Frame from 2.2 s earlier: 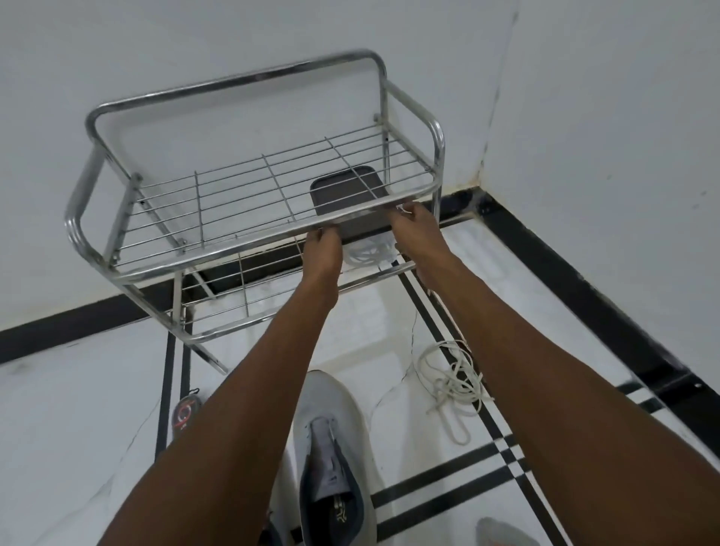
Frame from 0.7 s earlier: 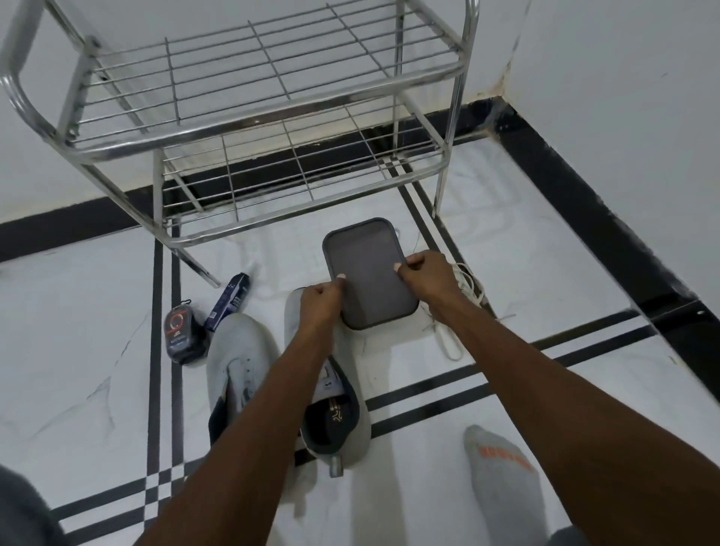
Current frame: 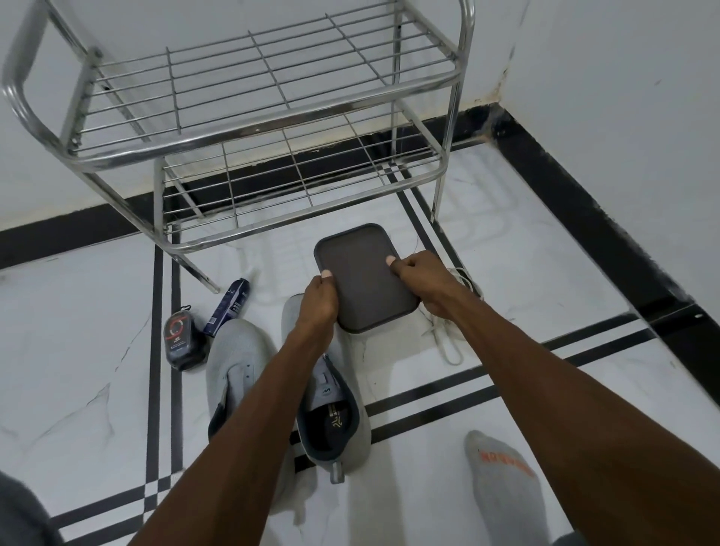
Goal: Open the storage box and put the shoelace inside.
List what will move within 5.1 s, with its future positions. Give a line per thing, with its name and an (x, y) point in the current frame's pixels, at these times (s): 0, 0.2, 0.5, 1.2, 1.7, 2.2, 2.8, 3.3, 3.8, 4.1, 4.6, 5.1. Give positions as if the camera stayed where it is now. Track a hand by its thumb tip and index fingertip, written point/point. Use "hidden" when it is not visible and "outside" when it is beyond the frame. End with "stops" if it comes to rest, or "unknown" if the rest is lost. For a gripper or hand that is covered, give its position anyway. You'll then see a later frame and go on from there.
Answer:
dark brown box lid: (366, 277) (357, 280) (254, 274) (272, 294) (265, 278) (267, 272) (268, 284) (279, 284) (285, 286) (287, 287) (284, 284) (273, 288)
clear plastic storage box: (380, 329) (359, 281) stops
white shoelace: (464, 290) (464, 290) (464, 290) (464, 290) (464, 290) (464, 290) (464, 290) (464, 290) (424, 303) (426, 294) (362, 196) (347, 287)
cream flat shoelace: hidden hidden (364, 282) (354, 276) (354, 248) (386, 311) (374, 372) (384, 371) stops
left hand: (321, 267)/(334, 276) (311, 278)/(327, 281) (257, 295)/(269, 284) (246, 313)/(263, 305) (257, 299)/(270, 284) (261, 293)/(273, 278) (259, 303)/(274, 291) (265, 302)/(282, 292) (269, 304)/(284, 293) (274, 306)/(286, 294) (268, 301)/(282, 290) (253, 307)/(269, 297)
right hand: (387, 256)/(401, 280) (385, 254)/(398, 283) (377, 252)/(382, 248) (362, 297)/(358, 295) (351, 256)/(347, 246) (385, 320)/(371, 318) (373, 364)/(367, 344) (428, 332)/(450, 270) (452, 321)/(447, 329) (431, 285)/(436, 284) (381, 197)/(377, 189) (350, 302)/(359, 277)

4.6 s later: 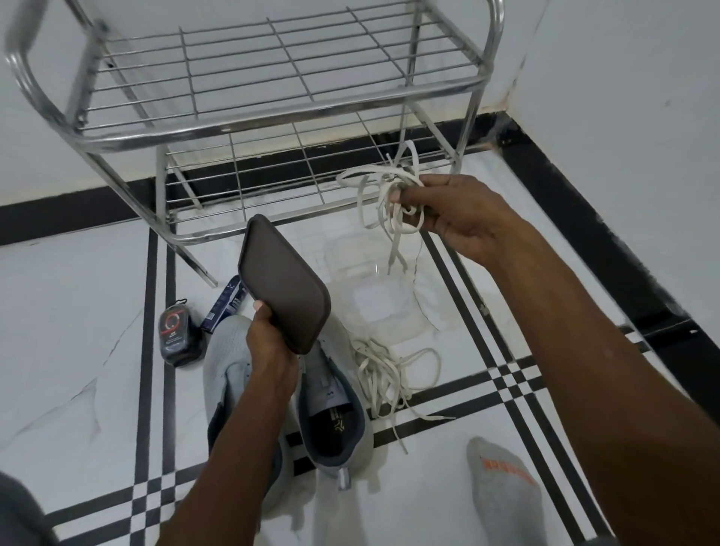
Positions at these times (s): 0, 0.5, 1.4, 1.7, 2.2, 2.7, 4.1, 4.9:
dark brown box lid: (285, 284) (273, 288) (280, 287) (304, 284) (358, 288) (363, 276) (364, 270) (396, 283)
clear plastic storage box: (375, 285) (375, 285) (375, 285) (375, 285) (375, 285) (375, 285) (375, 321) (399, 332)
white shoelace: (390, 199) (353, 290) (360, 286) (366, 284) hidden hidden hidden hidden
left hand: (268, 301)/(282, 290) (252, 307)/(268, 297) (259, 305)/(277, 296) (266, 297)/(289, 301) (331, 281)/(335, 288) (331, 269)/(322, 264) (336, 279)/(328, 279) (364, 287)/(364, 293)
right hand: (396, 200)/(391, 192) (353, 305)/(361, 280) (392, 240)/(402, 254) (378, 241)/(384, 257) (382, 280)/(394, 266) (396, 276)/(400, 265) (387, 276)/(395, 260) (427, 269)/(423, 276)

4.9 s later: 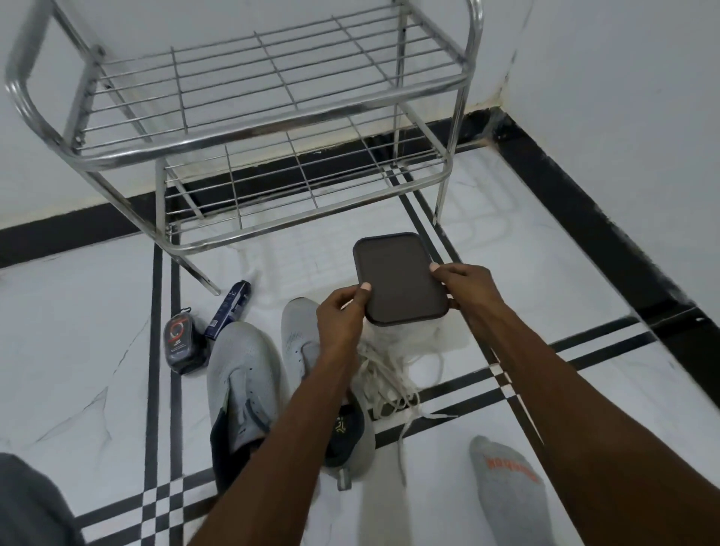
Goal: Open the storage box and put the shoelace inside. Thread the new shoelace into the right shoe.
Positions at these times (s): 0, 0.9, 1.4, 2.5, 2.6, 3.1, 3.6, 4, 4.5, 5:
dark brown box lid: (401, 278) (423, 174) (401, 155) (373, 91) stops
clear plastic storage box: (403, 326) (412, 178) (397, 216) (382, 144) stops
cream flat shoelace: (391, 383) (391, 383) (391, 383) (391, 383) (391, 383) (397, 349) (377, 297) (355, 265) (367, 234) (336, 250)
left hand: (368, 283)/(368, 289) (372, 191)/(376, 184) (352, 167)/(352, 158) (365, 254)/(366, 255) (379, 298)/(373, 299) (375, 330)/(373, 329) (379, 253)/(375, 259) (283, 222)/(288, 230) (377, 265)/(378, 268) (335, 241)/(343, 245)
right hand: (431, 263)/(428, 270) (472, 141)/(461, 152) (444, 129)/(443, 136) (402, 227)/(404, 237) (389, 293)/(395, 290) (407, 332)/(403, 328) (369, 280)/(365, 271) (411, 271)/(399, 270) (376, 200)/(362, 203) (386, 272)/(377, 279)

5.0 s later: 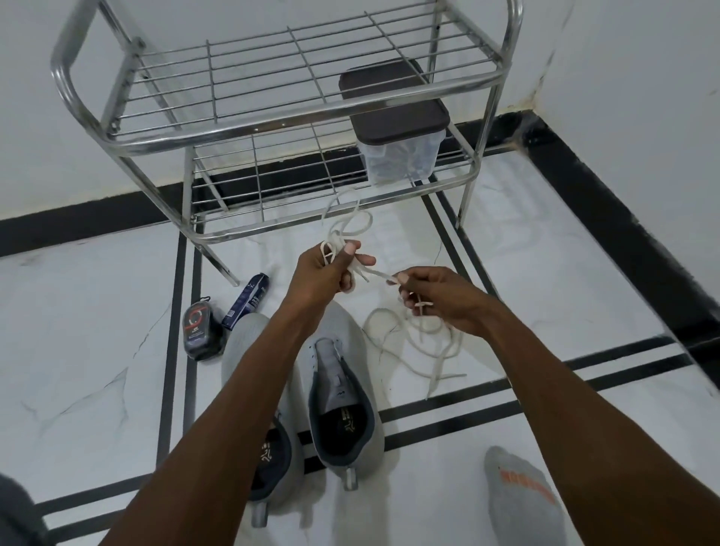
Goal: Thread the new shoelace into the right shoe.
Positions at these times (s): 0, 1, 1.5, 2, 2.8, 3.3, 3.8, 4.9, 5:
cream flat shoelace: (351, 254) (368, 294) (383, 303) (371, 309) (343, 325) (331, 318) (353, 306) stops
left hand: (350, 246)/(358, 250) (367, 271)/(370, 284) (383, 297)/(388, 277) (373, 272)/(374, 273) (326, 337)/(312, 334) (310, 347)/(311, 337) (312, 345)/(317, 332) (314, 333)/(315, 337) (314, 331)/(317, 335)
right hand: (400, 278)/(391, 285) (385, 297)/(388, 294) (389, 288)/(393, 289) (378, 261)/(371, 275) (331, 319)/(326, 320) (329, 334)/(329, 335) (330, 332)/(334, 337) (328, 337)/(330, 341) (330, 337)/(334, 337)

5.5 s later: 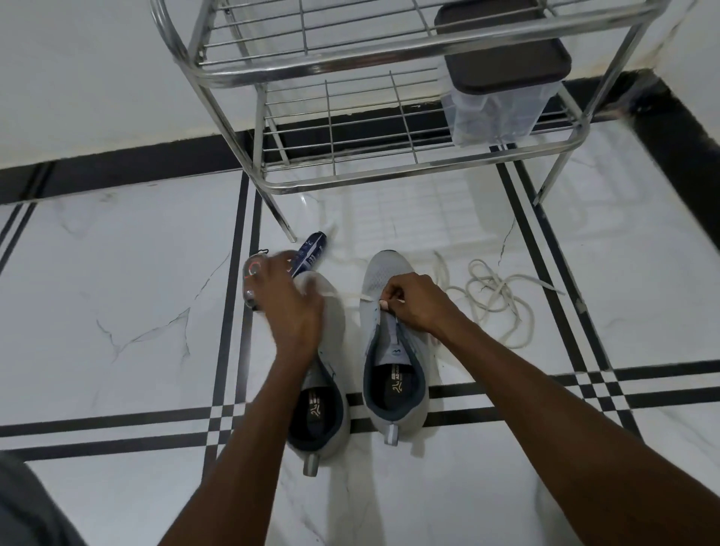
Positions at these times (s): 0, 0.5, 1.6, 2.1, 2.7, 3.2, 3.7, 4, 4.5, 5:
cream flat shoelace: (366, 297) (365, 302) (356, 293) (383, 307) (388, 303) (391, 302) (390, 304) (402, 296) (398, 270) (369, 261)
left hand: (311, 279)/(302, 261) (354, 291)/(353, 284) (289, 279)/(290, 268) (363, 307)/(362, 310) (359, 291)/(353, 280) (371, 298)/(368, 302) (370, 300)/(370, 304) (399, 303)/(392, 278) (392, 269)/(395, 268) (335, 262)/(329, 262)
right hand: (382, 303)/(384, 305) (380, 305)/(382, 308) (384, 312)/(385, 305) (394, 304)/(401, 304) (403, 303)/(410, 306) (411, 300)/(409, 303) (408, 303)/(413, 306) (405, 280)/(410, 283) (403, 259)/(413, 265) (409, 255)/(418, 260)

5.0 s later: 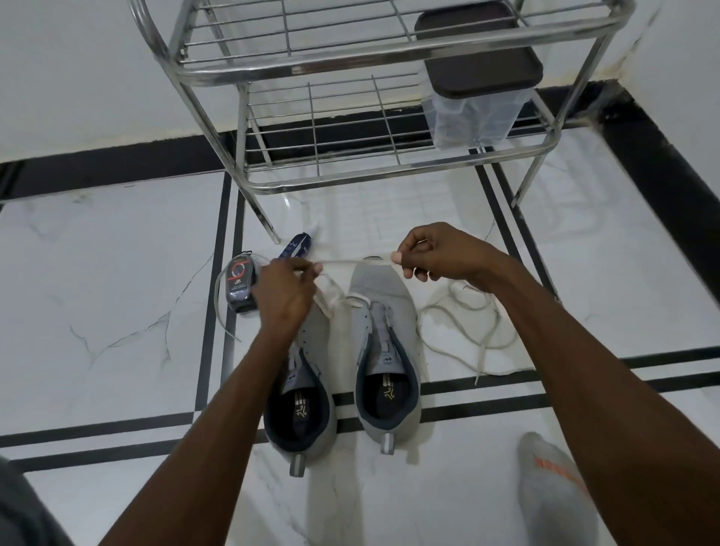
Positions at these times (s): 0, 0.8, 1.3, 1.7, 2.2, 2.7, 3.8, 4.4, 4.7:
cream flat shoelace: (354, 262) (365, 281) (377, 280) (379, 303) (386, 309) (389, 314) (388, 308) (395, 298) (402, 299)
left hand: (321, 264)/(315, 264) (341, 286)/(330, 264) (370, 283)/(369, 286) (375, 304)/(380, 299) (381, 305)/(382, 305) (385, 312)/(388, 309) (382, 321)/(388, 335) (378, 320)/(384, 334) (379, 322)/(382, 335)
right hand: (394, 256)/(402, 261) (408, 272)/(400, 276) (385, 275)/(403, 287) (388, 311)/(399, 321) (398, 314)/(394, 313) (394, 305)/(396, 314) (411, 286)/(410, 290) (423, 283)/(420, 286) (454, 266)/(460, 262)

